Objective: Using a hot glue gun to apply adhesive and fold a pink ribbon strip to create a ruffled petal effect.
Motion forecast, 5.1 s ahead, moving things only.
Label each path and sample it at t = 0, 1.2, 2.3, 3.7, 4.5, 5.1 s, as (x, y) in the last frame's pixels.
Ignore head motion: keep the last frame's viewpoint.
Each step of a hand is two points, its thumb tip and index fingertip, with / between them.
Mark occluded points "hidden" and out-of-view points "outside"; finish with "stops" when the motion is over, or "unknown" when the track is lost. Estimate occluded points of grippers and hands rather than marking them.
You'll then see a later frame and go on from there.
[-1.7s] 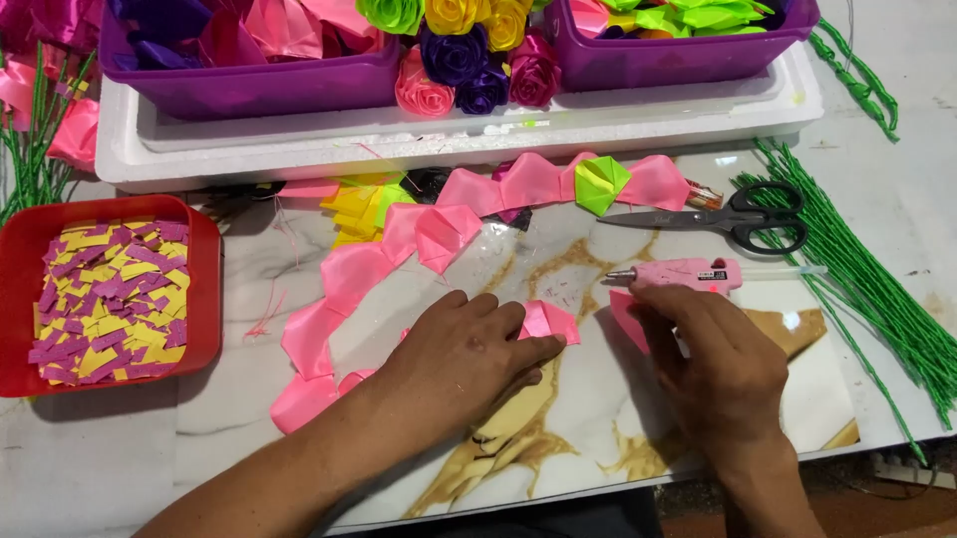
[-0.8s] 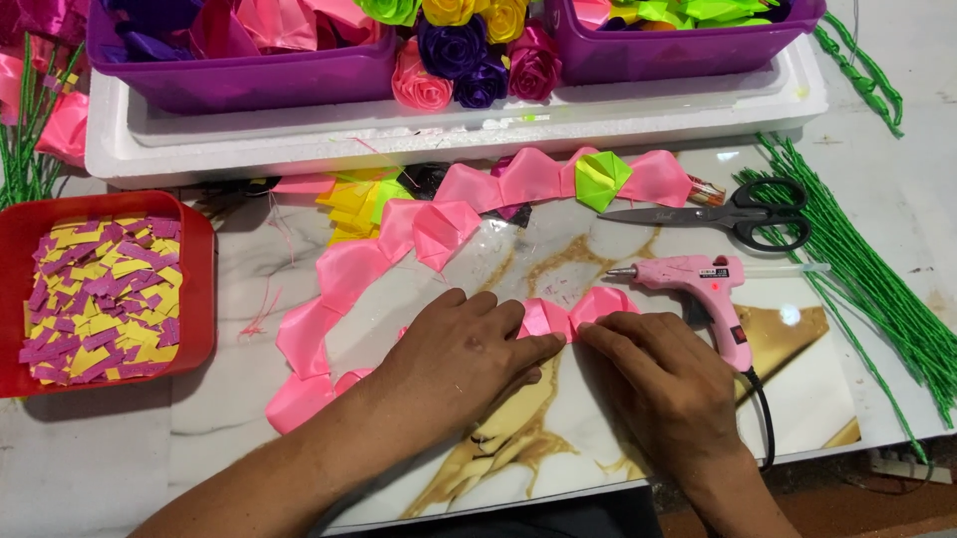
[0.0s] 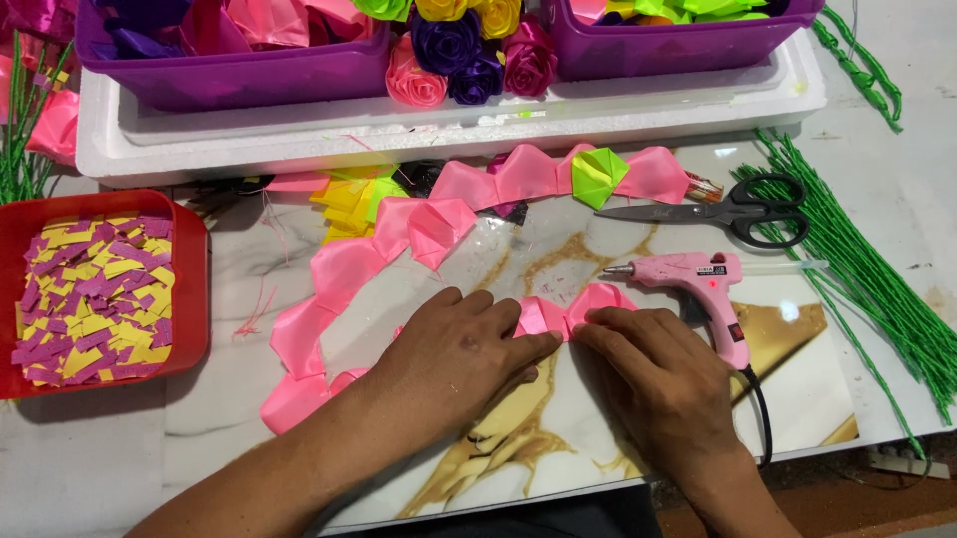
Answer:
pink ribbon end petal: (600, 302) (599, 300) (603, 301) (608, 312) (614, 317) (610, 320)
left hand: (531, 368)/(546, 341) (535, 367)/(545, 342) (537, 365)/(545, 346) (536, 368)/(547, 346) (542, 368)/(531, 351) (507, 292)/(482, 286)
right hand: (589, 338)/(582, 326) (586, 341)/(571, 322) (597, 351)/(577, 319) (597, 344)/(591, 309) (635, 334)/(646, 306) (630, 338)/(634, 312)

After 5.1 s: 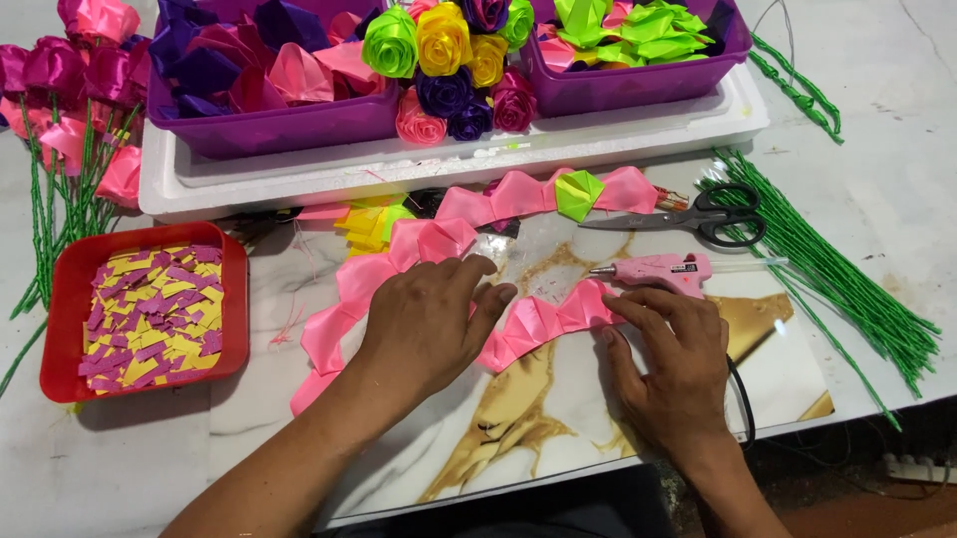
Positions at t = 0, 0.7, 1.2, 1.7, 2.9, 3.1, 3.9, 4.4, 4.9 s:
pink hot glue gun: (668, 273) (668, 273) (668, 273) (668, 273) (668, 273) (668, 273) (668, 273) (675, 281) (707, 274)
left hand: (500, 288)/(479, 286) (501, 301)/(470, 318) (495, 302)/(468, 318) (494, 302)/(468, 314) (493, 300)/(470, 308) (492, 300)/(471, 311) (528, 329)/(469, 349) (524, 334)/(459, 356) (528, 336)/(464, 355)
right hand: (610, 324)/(610, 300) (467, 391)/(511, 366) (490, 366)/(502, 363) (531, 358)/(529, 353) (513, 358)/(519, 359) (509, 429)/(515, 439) (526, 381)/(522, 362) (669, 322)/(703, 290) (721, 320)/(733, 286)

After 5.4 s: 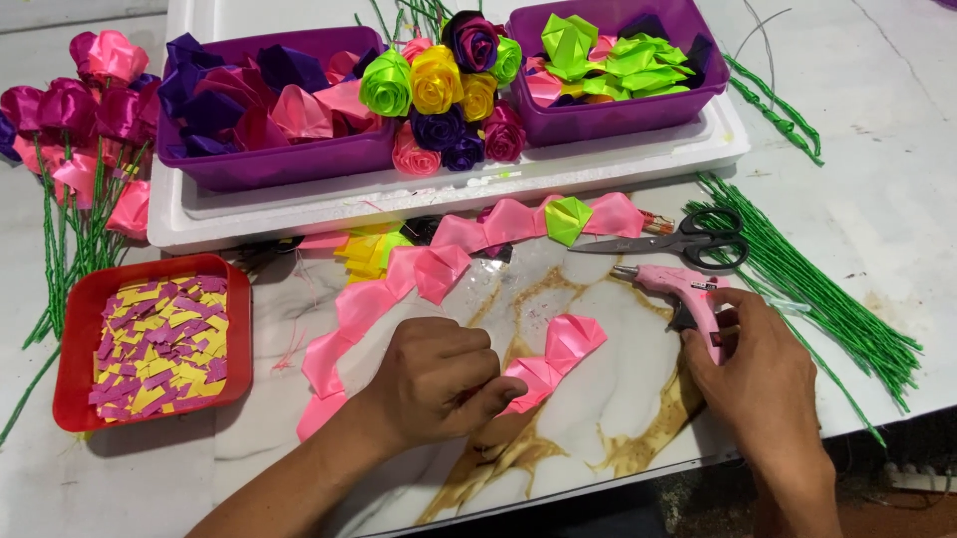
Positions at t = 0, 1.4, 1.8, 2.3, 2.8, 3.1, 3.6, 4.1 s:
pink ribbon petal strip: (329, 354) (322, 360) (567, 329) (468, 388) (432, 393) (410, 398) stops
pink hot glue gun: (683, 290) (717, 299) stops
loose folded pink petal: (440, 271) (440, 271) (440, 271) (447, 263) (437, 256) (377, 232) (376, 244) (364, 259)
left hand: (521, 380)/(466, 389) (559, 430)/(530, 374) (544, 406)/(559, 297) (446, 296)/(440, 241) (440, 274)/(450, 239) (365, 251)/(381, 210) (356, 252)/(369, 201) (350, 268)/(352, 223)
right hand: (693, 336)/(715, 298) (614, 328)/(588, 309) (788, 258)/(772, 240) (647, 326)/(645, 312) (613, 351)/(604, 328) stops

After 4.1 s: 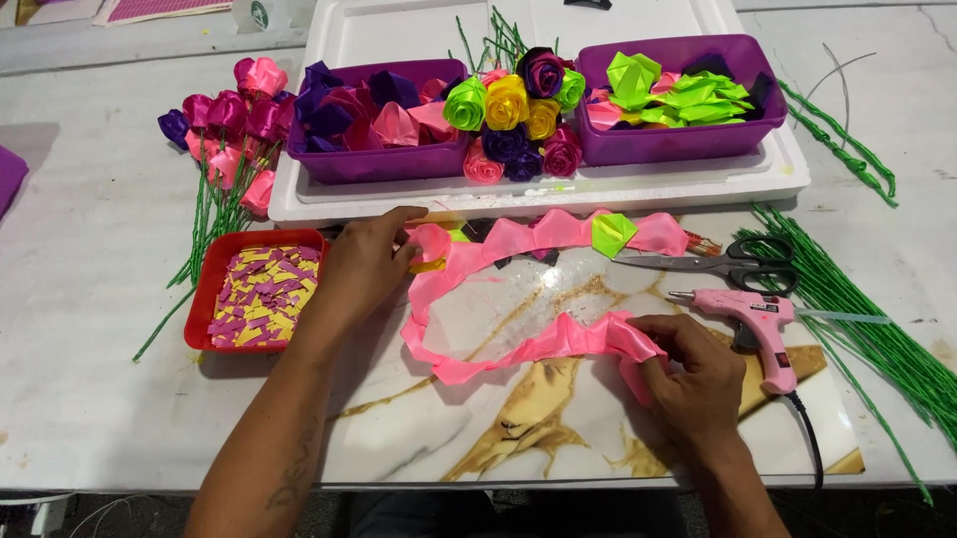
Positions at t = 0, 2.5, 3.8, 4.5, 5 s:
pink ribbon petal strip: (446, 366) (734, 247) (578, 307) (547, 340) (601, 339)
left hand: (415, 250)/(422, 214) (570, 252)/(587, 247) (508, 285)/(512, 255) (420, 362)/(426, 325) (413, 356)/(424, 331)

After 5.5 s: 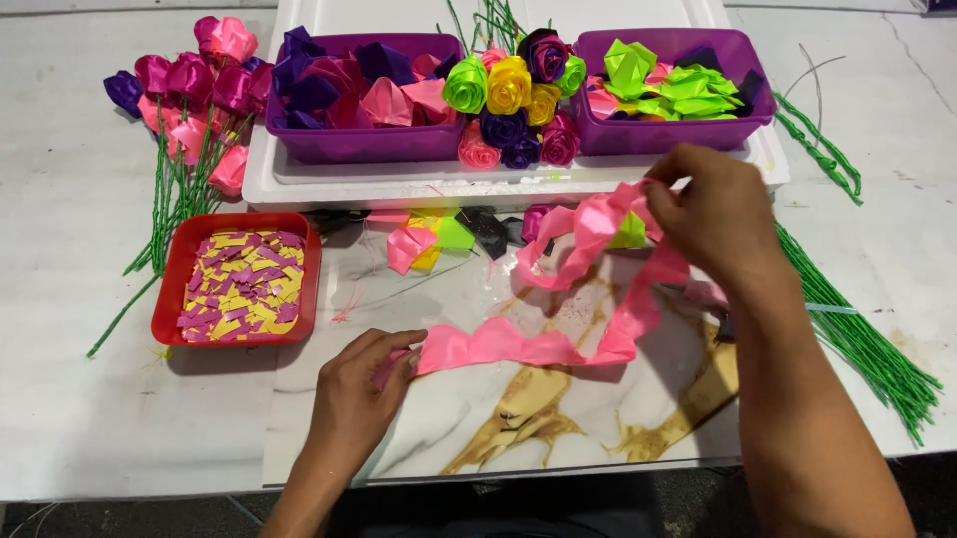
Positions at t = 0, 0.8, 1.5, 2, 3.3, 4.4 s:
pink ribbon petal strip: (621, 321) (593, 274) (587, 269) (588, 268) (585, 274) (576, 264)
left hand: (410, 358)/(424, 338) (412, 356)/(428, 339) (412, 359)/(425, 332) (417, 359)/(423, 359) stops
right hand: (652, 188)/(651, 188) (735, 200)/(751, 173) (663, 242)/(649, 239) (664, 254)/(657, 240) (619, 280)/(618, 253) (633, 242)/(631, 213)

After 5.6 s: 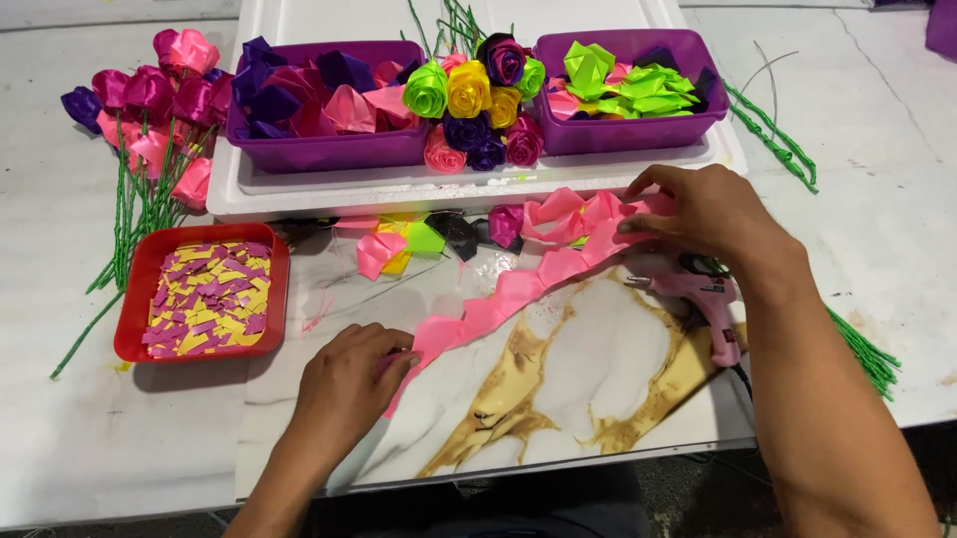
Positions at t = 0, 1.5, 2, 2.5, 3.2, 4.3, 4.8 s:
pink ribbon petal strip: (561, 266) (582, 252) (580, 252) (567, 251) (567, 260) stops
left hand: (410, 358)/(409, 354) (470, 323)/(473, 296) (486, 319)/(490, 304) (484, 310)/(488, 292) (477, 305)/(475, 300) (496, 305)/(501, 297) (496, 308)/(510, 267)
right hand: (627, 223)/(635, 201) (568, 332)/(567, 301) (547, 342)/(546, 319) (544, 340)/(544, 316) (538, 336)/(539, 314) (535, 335)/(539, 309) (531, 335)/(534, 316)

